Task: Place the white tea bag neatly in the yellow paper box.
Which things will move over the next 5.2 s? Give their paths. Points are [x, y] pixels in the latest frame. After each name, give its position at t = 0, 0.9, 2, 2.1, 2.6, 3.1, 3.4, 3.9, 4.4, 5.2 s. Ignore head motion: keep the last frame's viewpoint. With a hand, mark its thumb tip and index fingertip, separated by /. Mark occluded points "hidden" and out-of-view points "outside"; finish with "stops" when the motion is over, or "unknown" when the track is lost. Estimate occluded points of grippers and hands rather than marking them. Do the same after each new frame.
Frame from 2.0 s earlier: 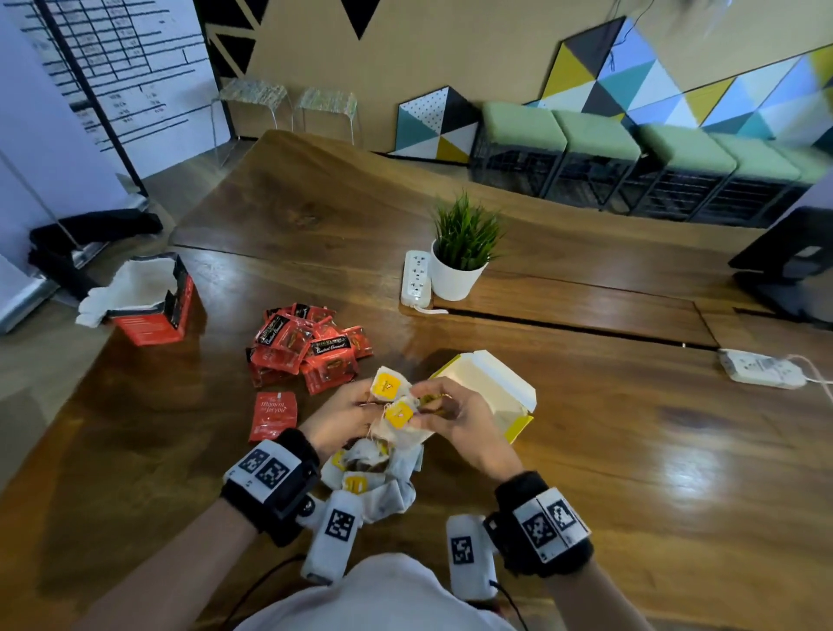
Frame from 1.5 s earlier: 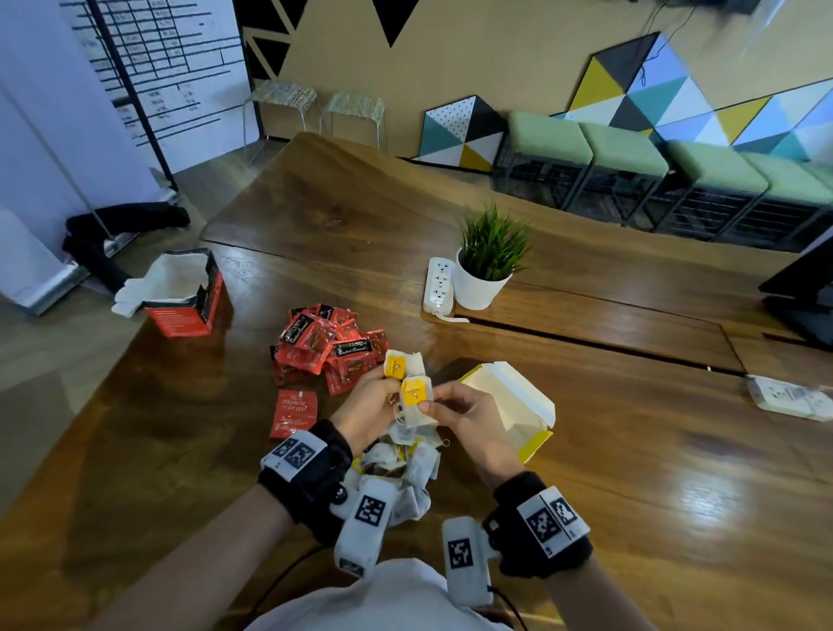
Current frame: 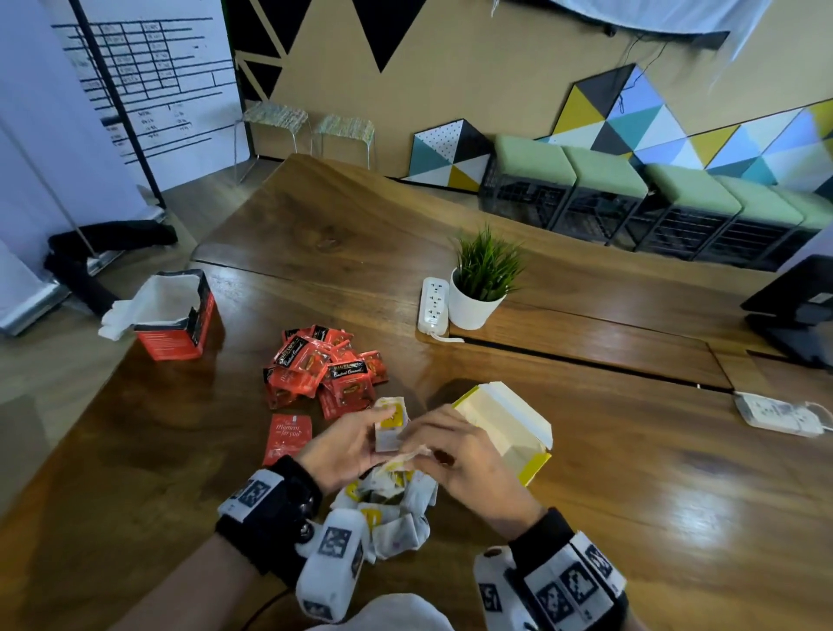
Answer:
stack of white tea bags with yellow tags: [389, 423] [406, 418] [404, 423] [400, 427] [386, 439] [371, 439] [358, 444] [389, 441] [389, 433] [391, 432]
left hand: [397, 410]/[416, 415] [397, 424]/[419, 425] [404, 409]/[423, 421] [406, 423]/[424, 430] [384, 450]/[402, 445] [368, 445]/[384, 445] [363, 452]/[375, 439] [391, 459]/[408, 434] [387, 451]/[404, 443] [395, 433]/[411, 437]
right hand: [404, 457]/[398, 448] [403, 430]/[410, 418] [413, 434]/[410, 429] [413, 441]/[409, 434] [420, 437]/[419, 430] [418, 452]/[409, 432] [427, 488]/[423, 461] [402, 422]/[397, 421] [401, 436]/[396, 425] [405, 454]/[395, 443]

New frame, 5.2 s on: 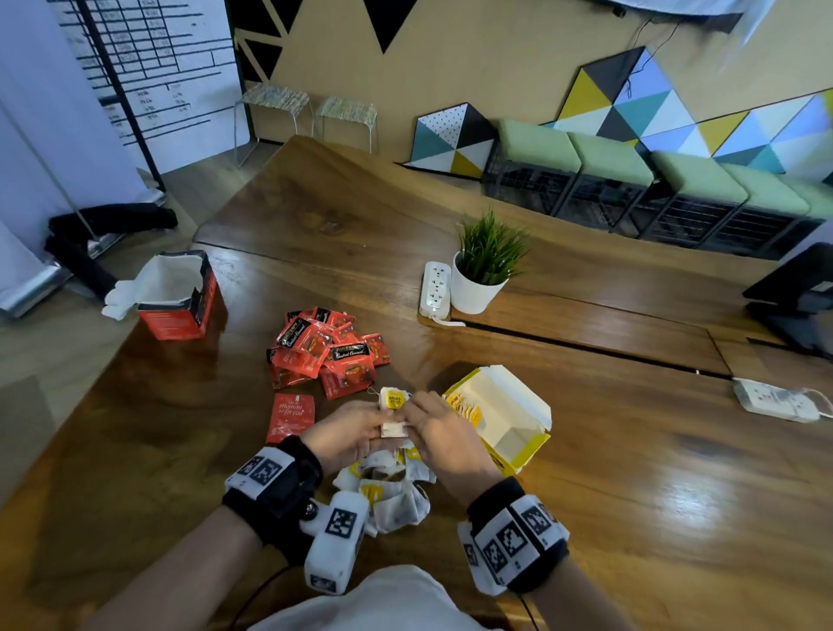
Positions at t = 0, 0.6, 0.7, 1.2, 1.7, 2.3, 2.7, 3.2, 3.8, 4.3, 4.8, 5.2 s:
stack of white tea bags with yellow tags: [393, 411] [358, 420] [359, 421] [391, 429] [405, 420] [476, 408] [483, 406] [465, 402] stops
white tea bag with yellow tag: hidden [395, 512] [397, 511] [427, 390] hidden hidden hidden hidden hidden hidden hidden hidden
left hand: [396, 412]/[413, 417] [363, 426]/[376, 422] [366, 427]/[378, 422] [385, 391]/[412, 420] [413, 429]/[429, 415] [466, 412]/[461, 380] [457, 393]/[447, 367] [445, 392]/[458, 390] [448, 384]/[454, 378] [446, 384]/[449, 389] [449, 385]/[451, 393] [347, 413]/[363, 414]
right hand: [406, 433]/[397, 422] [415, 506]/[416, 501] [416, 507]/[414, 504] [432, 405]/[437, 392] [415, 448]/[405, 438] [482, 424]/[477, 404] [518, 408]/[505, 394] [491, 423]/[487, 407] [490, 412]/[492, 416] [479, 420]/[483, 408] [479, 428]/[479, 406] [466, 448]/[452, 440]

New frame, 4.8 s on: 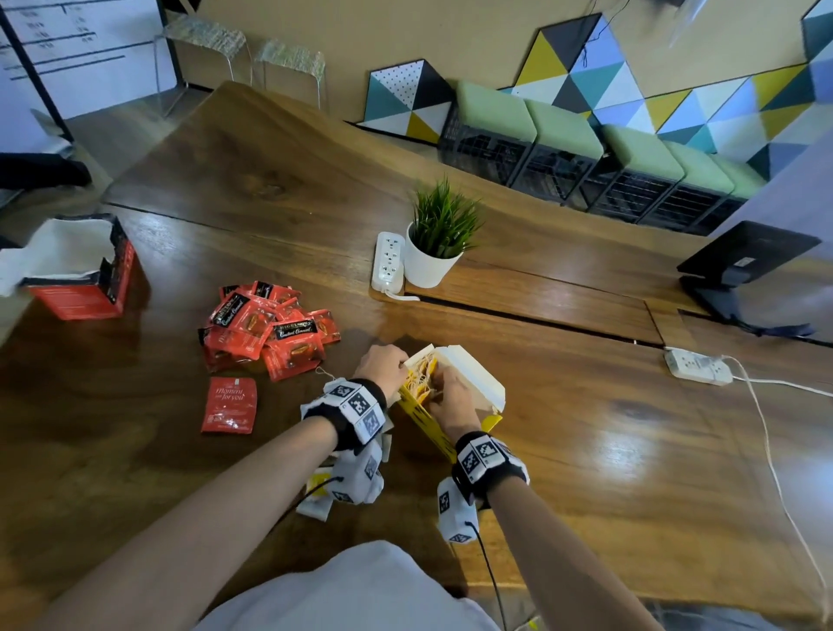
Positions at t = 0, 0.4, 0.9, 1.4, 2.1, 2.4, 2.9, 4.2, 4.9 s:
stack of white tea bags with yellow tags: hidden hidden [341, 437] [327, 421] [351, 406] [339, 410] [338, 445] [316, 422] [342, 416]
white tea bag with yellow tag: hidden hidden hidden hidden hidden hidden [358, 423] [369, 437] [370, 392]
left hand: [401, 363]/[404, 370] [292, 396]/[310, 396] [334, 431]/[347, 418] [325, 409]/[333, 413] [345, 428]/[355, 385] [345, 398]/[361, 393] [331, 462]/[369, 400] [322, 417]/[341, 398] [346, 439]/[354, 409]
right hand: [431, 404]/[432, 382] [417, 427]/[404, 420] [376, 444]/[375, 420] [390, 419]/[394, 423] [354, 428]/[355, 416] [371, 431]/[347, 422] [351, 446]/[349, 383] [367, 459]/[354, 437] [371, 397]/[377, 386]

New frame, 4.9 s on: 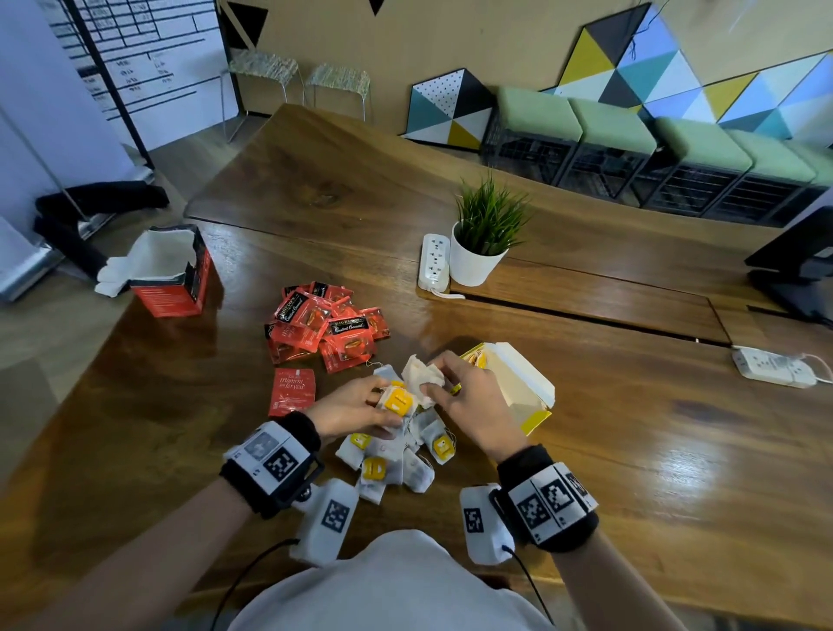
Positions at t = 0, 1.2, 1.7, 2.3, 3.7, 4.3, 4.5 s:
stack of white tea bags with yellow tags: [396, 402] [404, 420] [377, 422] [409, 389] [396, 410] [422, 394] [419, 390]
white tea bag with yellow tag: [422, 379] [429, 392] [443, 392] [441, 372] [451, 390] [464, 382] [457, 386]
left hand: [400, 423]/[406, 396] [391, 425]/[422, 387] [357, 425]/[389, 408] [417, 374]/[435, 377] [391, 407]/[395, 391] [418, 394]/[431, 361] [414, 388]/[429, 360]
right hand: [423, 383]/[428, 373] [439, 385]/[438, 386] [455, 382]/[461, 380] [455, 369]/[455, 367] [451, 390]/[453, 375] [462, 382]/[456, 367] [453, 391]/[444, 378]

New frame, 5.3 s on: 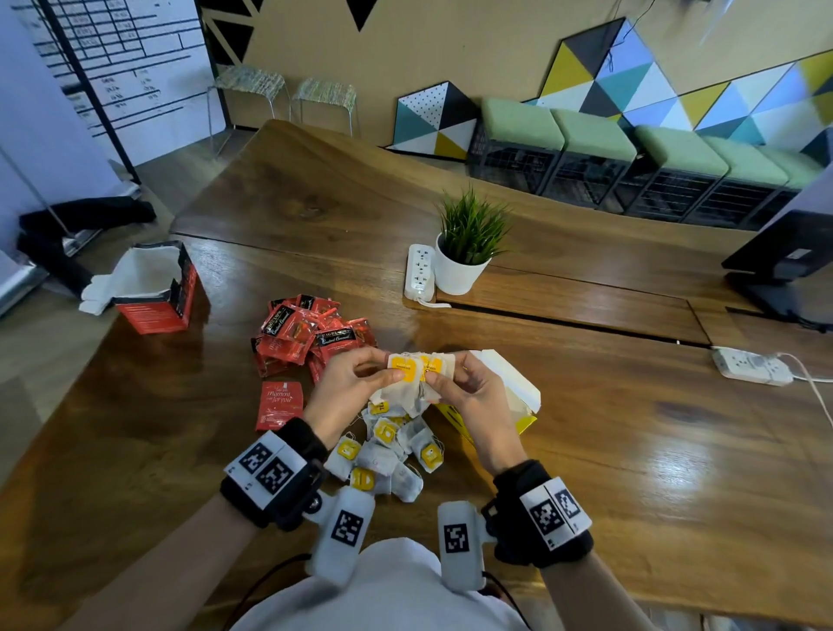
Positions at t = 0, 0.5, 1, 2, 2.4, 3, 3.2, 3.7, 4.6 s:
stack of white tea bags with yellow tags: [402, 379] [382, 369] [393, 374] [395, 389] [401, 387] [399, 391] [401, 391] [404, 386] [403, 383]
white tea bag with yellow tag: [435, 373] [448, 370] [394, 360] hidden hidden hidden hidden hidden hidden
left hand: [401, 372]/[404, 360] [386, 363]/[383, 354] [389, 385]/[409, 368] [398, 400]/[421, 383] [402, 398]/[422, 387] [401, 400]/[420, 389] [404, 397]/[423, 389] [406, 397]/[424, 381] [400, 390]/[421, 383]
right hand: [430, 375]/[431, 369] [448, 368]/[455, 362] [399, 368]/[412, 349] [406, 392]/[398, 368] [411, 395]/[397, 357] [406, 393]/[403, 378] [409, 380]/[414, 368] [411, 388]/[412, 375] [403, 401]/[405, 386]

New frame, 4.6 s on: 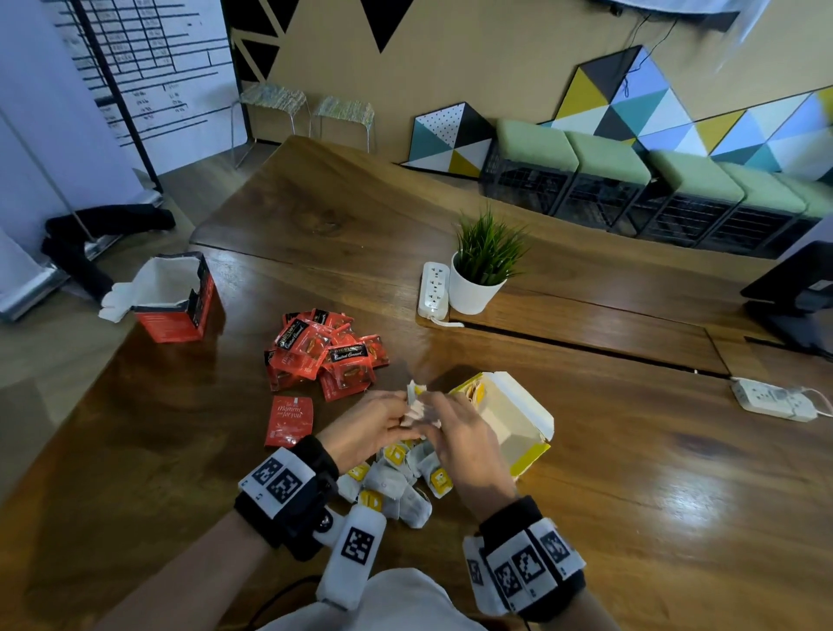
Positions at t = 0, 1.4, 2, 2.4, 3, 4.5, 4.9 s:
stack of white tea bags with yellow tags: [416, 405] [412, 418] [422, 418] [417, 421] [459, 428] [485, 412] [484, 415]
left hand: [414, 411]/[435, 405] [407, 441]/[397, 405] [421, 405]/[430, 413] [424, 408]/[435, 416] [453, 443]/[437, 375] [448, 400]/[452, 389] [388, 401]/[401, 382]
right hand: [416, 423]/[419, 408] [413, 427]/[411, 392] [435, 430]/[434, 386] [430, 434]/[421, 416] [444, 453]/[447, 413] [491, 439]/[493, 425] [498, 433]/[488, 416]

